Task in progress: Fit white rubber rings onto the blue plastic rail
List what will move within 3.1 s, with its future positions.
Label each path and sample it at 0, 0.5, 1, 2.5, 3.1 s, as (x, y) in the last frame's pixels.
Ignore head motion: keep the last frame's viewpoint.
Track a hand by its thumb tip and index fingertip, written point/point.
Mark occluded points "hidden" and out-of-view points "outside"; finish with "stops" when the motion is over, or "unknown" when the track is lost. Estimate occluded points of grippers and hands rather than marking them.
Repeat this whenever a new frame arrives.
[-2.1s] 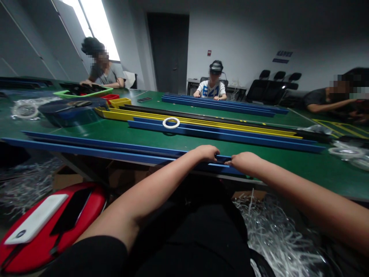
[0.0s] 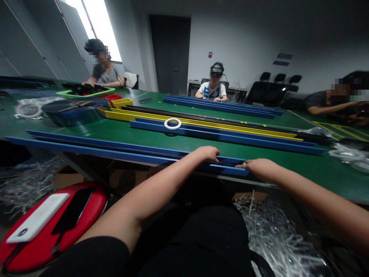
left hand: (218, 163)/(218, 159) (230, 165)/(229, 162) (229, 164)/(229, 162) (239, 167)/(238, 164) (240, 167)/(237, 163)
right hand: (252, 168)/(238, 166) (250, 170)/(239, 167) (250, 171)/(242, 165) (244, 166)/(243, 165) (245, 167)/(243, 165)

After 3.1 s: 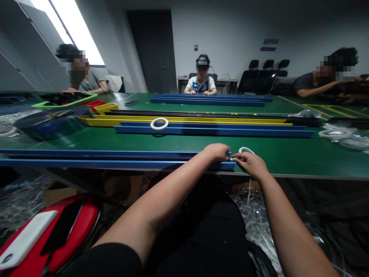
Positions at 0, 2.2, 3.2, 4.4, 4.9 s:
long blue plastic rail: (121, 159) (123, 160) (116, 159) (143, 157) (142, 157)
thin white ring: (247, 153) (227, 142) (218, 146) hidden (202, 145)
right hand: (235, 159)/(233, 157) (224, 143)/(224, 134) (214, 147)/(215, 144) (248, 137)/(249, 136) (195, 149)/(192, 147)

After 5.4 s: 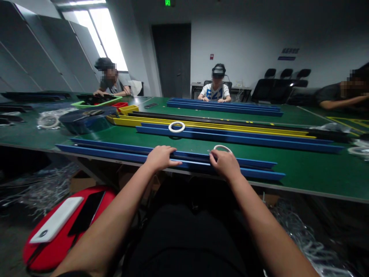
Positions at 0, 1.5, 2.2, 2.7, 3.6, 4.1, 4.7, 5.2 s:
long blue plastic rail: (182, 160) (201, 164) (234, 165) (235, 166) (240, 167) (267, 170) (267, 169) (265, 168)
thin white ring: (223, 151) (230, 155) (271, 156) (264, 154) (210, 149) (245, 151) (240, 149) (228, 151)
left hand: (182, 163)/(177, 151) (181, 156)/(178, 152) (216, 155)/(209, 156) (210, 159)/(207, 148) (178, 160)/(173, 148) (210, 164)/(201, 151) (192, 164)/(188, 149) (192, 159)/(184, 150)
right hand: (212, 155)/(211, 155) (218, 158)/(218, 156) (258, 160)/(256, 156) (255, 158)/(255, 153) (198, 152)/(200, 147) (234, 152)/(234, 149) (229, 150)/(230, 148) (213, 150)/(217, 153)

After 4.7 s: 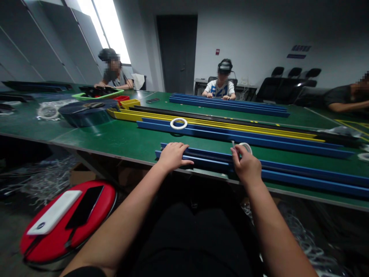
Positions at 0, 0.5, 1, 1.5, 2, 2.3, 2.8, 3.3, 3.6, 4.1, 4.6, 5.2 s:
long blue plastic rail: (274, 173) (271, 172) (275, 171) (278, 172) (273, 172) (275, 172) (281, 172) (277, 171) (276, 169) stops
thin white ring: (244, 150) (232, 152) (241, 152) (247, 153) (245, 153) (245, 153) (246, 153) (238, 145) (202, 150) hidden hidden (215, 148)
left hand: (193, 163)/(189, 147) (193, 158)/(185, 148) (203, 159)/(193, 149) (207, 161)/(197, 149) (206, 160)/(196, 149) (206, 160)/(196, 150) (205, 161)/(196, 150) (194, 156)/(194, 148) (192, 151)/(194, 146) (186, 152)/(185, 153) (183, 149)/(182, 145) (185, 162)/(181, 146)
right hand: (233, 151)/(234, 148) (216, 150)/(220, 152) (226, 150)/(228, 150) (233, 153)/(233, 152) (231, 152)/(232, 151) (231, 152)/(232, 152) (231, 151)/(232, 152) (226, 152)/(225, 146) (200, 158)/(198, 158) (193, 157)/(191, 156) (199, 155)/(194, 151) (219, 139)/(219, 135)

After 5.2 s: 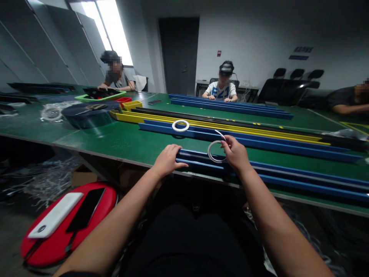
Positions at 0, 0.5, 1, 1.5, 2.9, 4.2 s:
thin white ring: (217, 152) (217, 157) (215, 163) (215, 166) (214, 165) (214, 157)
left hand: (187, 165)/(183, 149) (185, 168)/(182, 150) (181, 170)/(180, 154) (180, 172)/(178, 156) (186, 175)/(185, 164) (199, 173)/(197, 147)
right hand: (222, 142)/(222, 138) (224, 147)/(222, 145) (224, 157)/(222, 150) (224, 161)/(222, 153) (222, 158)/(220, 152) (217, 148)/(216, 150)

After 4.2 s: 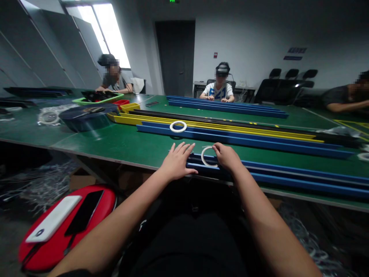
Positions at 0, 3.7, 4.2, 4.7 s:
long blue plastic rail: (277, 175) hidden (271, 98) (199, 169)
thin white ring: (210, 156) (218, 153) stops
left hand: (196, 172)/(194, 147) (214, 217)/(225, 203) (191, 158)/(199, 135) (180, 171)/(183, 148)

